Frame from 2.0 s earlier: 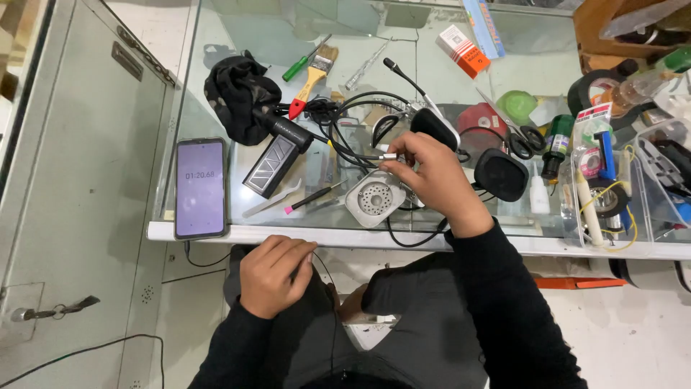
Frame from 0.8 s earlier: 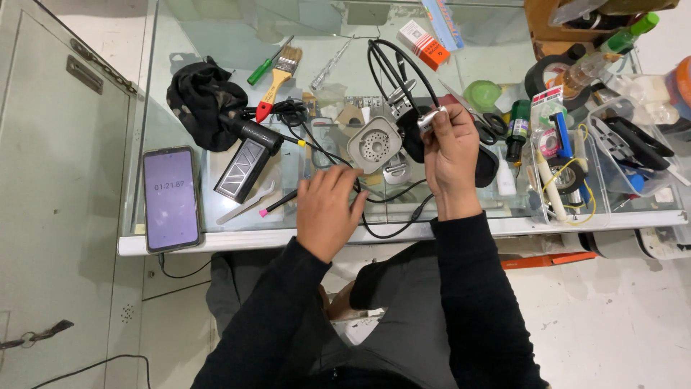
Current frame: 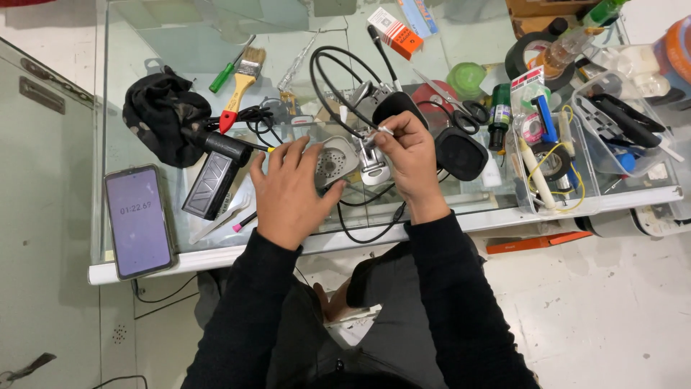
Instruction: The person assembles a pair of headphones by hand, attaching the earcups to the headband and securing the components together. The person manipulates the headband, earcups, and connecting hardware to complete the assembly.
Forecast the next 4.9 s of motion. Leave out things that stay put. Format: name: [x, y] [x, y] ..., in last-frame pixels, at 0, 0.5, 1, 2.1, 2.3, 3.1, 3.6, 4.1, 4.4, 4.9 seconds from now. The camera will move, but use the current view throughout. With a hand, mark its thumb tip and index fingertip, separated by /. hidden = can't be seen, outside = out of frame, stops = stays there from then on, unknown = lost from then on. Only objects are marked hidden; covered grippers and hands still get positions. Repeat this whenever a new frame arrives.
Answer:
headset with black wire headband and microphone: [365, 103] [349, 115] [340, 126] [341, 134] [328, 115] [349, 161] [329, 110] [321, 118] [335, 111] [332, 105]
grey perforated earcup: [334, 162] [322, 175] [306, 193] stops
left hand: [339, 183]/[318, 148] [320, 155]/[328, 167] [295, 124]/[285, 133] [341, 105]/[335, 107] [325, 85]/[321, 87] [320, 175]/[302, 111] [239, 119]/[262, 94] [298, 121]/[301, 86] [310, 139]/[311, 106] [341, 149]/[340, 130]
right hand: [376, 131]/[386, 131] [331, 161]/[339, 159] [318, 181]/[327, 179] [327, 191]/[338, 190] [335, 182]/[347, 194] [337, 198]/[343, 204] [316, 171]/[330, 175] [349, 166]/[361, 162] [354, 161]/[366, 158] [354, 159]/[361, 154]

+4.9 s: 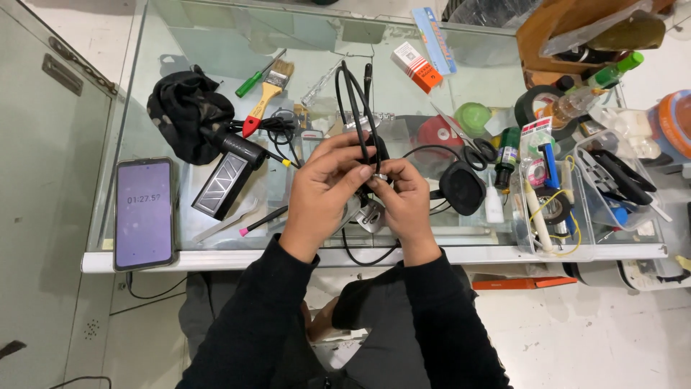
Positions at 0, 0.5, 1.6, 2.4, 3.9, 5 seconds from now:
headset with black wire headband and microphone: [362, 124] [361, 122] [349, 120] [345, 122] [337, 133] [348, 133]
left hand: [369, 166]/[371, 148] [387, 164]/[389, 141] [358, 139]/[364, 128] [361, 144]/[363, 125] [338, 173]/[350, 152] [346, 182]/[331, 151]
right hand: [371, 178]/[379, 174] [380, 177]/[387, 174] [375, 179]/[381, 173] [375, 179]/[382, 172] [358, 194]/[363, 182] [367, 182]/[372, 178]

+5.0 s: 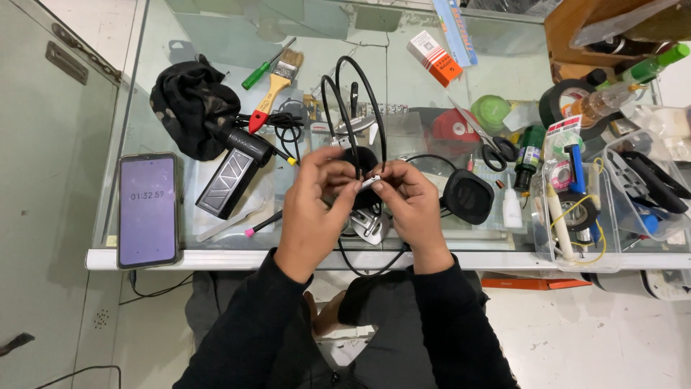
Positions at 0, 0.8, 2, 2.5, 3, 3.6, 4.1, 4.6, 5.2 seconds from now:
headset with black wire headband and microphone: [356, 132] [359, 128] [360, 129] [344, 133] [347, 133] [334, 134] [348, 138] [350, 136] [344, 136]
left hand: [353, 185]/[338, 152] [354, 184]/[338, 168] [350, 186]/[343, 166] [345, 187]/[350, 173] [345, 186]/[353, 179] [345, 187]/[350, 182] [344, 188]/[350, 184] [343, 187]/[346, 181] [338, 185]/[343, 180]
right hand: [376, 183]/[381, 179] [375, 181]/[380, 174] [363, 190]/[368, 181] [360, 190]/[361, 184] [391, 170]/[364, 179] [356, 162]/[348, 156] [366, 171]/[362, 173] [361, 195]/[365, 184] [359, 179]/[358, 182]

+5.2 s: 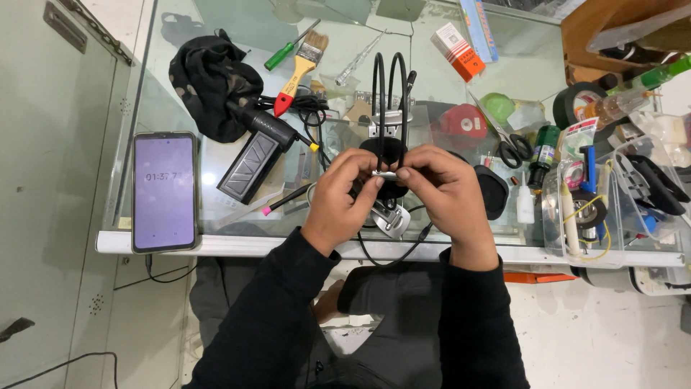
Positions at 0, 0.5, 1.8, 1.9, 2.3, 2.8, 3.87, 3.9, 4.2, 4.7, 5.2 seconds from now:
headset with black wire headband and microphone: [387, 124] [396, 121] [452, 105] [452, 104] [441, 105] [430, 110] [432, 116] [432, 116] [420, 114] stops
silver and black hinge bracket: [390, 218] [390, 218] [390, 218] [390, 218] [390, 218] [390, 218] [390, 218] [390, 218] [390, 218] [442, 214] [451, 188]
left hand: [376, 173]/[382, 168] [381, 170]/[386, 163] [400, 118]/[412, 98] [398, 118]/[409, 92] [397, 114]/[405, 92] [402, 121]/[401, 111] [403, 127]/[407, 118] stops
right hand: [399, 169]/[398, 172] [400, 176]/[401, 167] [408, 118]/[412, 110] [403, 114]/[405, 107] [422, 117]/[417, 112] [427, 125]/[417, 125] [418, 138]/[423, 135] [416, 139]/[422, 135] [415, 202]/[418, 186] [436, 230]/[439, 197] [460, 193]/[456, 149]

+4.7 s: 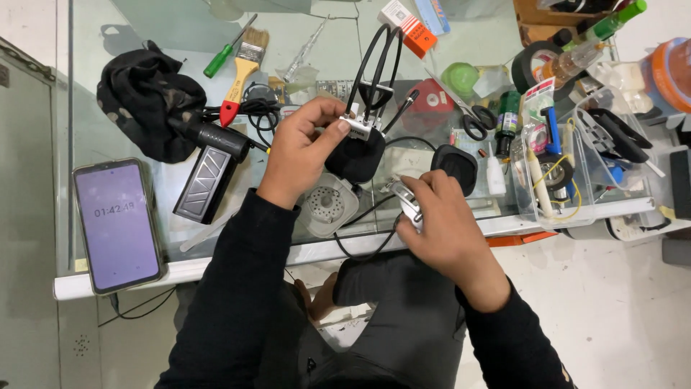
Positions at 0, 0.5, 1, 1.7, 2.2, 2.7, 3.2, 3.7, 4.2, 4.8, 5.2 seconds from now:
headset with black wire headband and microphone: [369, 103] [368, 101] [371, 98] [372, 97] [375, 98] [370, 93] [374, 98] [378, 99] [373, 93] [368, 90] [367, 87]
silver and black hinge bracket: [407, 201] [411, 174] [404, 142] [394, 131] [383, 145] [379, 125] [383, 127] [385, 115] [387, 101] stops
left hand: [343, 120]/[349, 113] [344, 121]/[350, 113] [348, 122]/[353, 115] [349, 123]/[353, 115] [351, 128]/[355, 118] [349, 125]/[354, 117] [352, 130]/[357, 121] [352, 134]/[360, 124] [348, 128]/[354, 118] stops
right hand: [404, 218]/[403, 183] [420, 178]/[411, 133] [410, 135]/[390, 123] [394, 134]/[390, 116] [385, 126]/[375, 131] [377, 145]/[365, 132] [392, 135]/[400, 147] [374, 128]/[398, 143] [384, 136]/[379, 125] [374, 154]/[367, 112] [386, 142]/[366, 114]

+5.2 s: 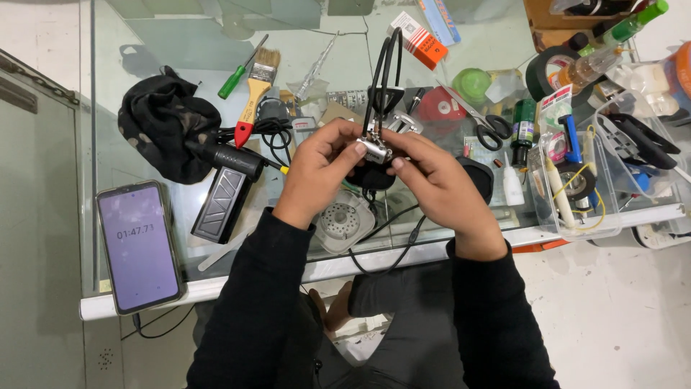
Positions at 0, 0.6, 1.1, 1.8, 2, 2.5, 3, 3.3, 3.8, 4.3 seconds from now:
headset with black wire headband and microphone: [380, 106] [377, 104] [369, 103] [364, 102] [364, 101] [362, 100] [361, 97] [361, 97] [362, 93] [370, 88]
silver and black hinge bracket: [401, 125] [384, 135] hidden hidden hidden hidden hidden hidden hidden hidden
left hand: [362, 145]/[366, 136] [359, 139]/[360, 132] [356, 135]/[357, 128] [348, 132]/[352, 123] [349, 132]/[353, 123] [344, 128]/[343, 118] [341, 126]/[338, 109] [343, 126]/[332, 102] [348, 127]/[337, 124] [353, 82]/[359, 81]
right hand: [400, 160]/[379, 133] [402, 140]/[386, 122] [394, 137]/[377, 122] [385, 142]/[372, 121] [384, 143]/[372, 122] [376, 141]/[367, 117] [365, 140]/[363, 115] [364, 137]/[363, 113] [362, 134]/[363, 110] [374, 122]/[371, 105]

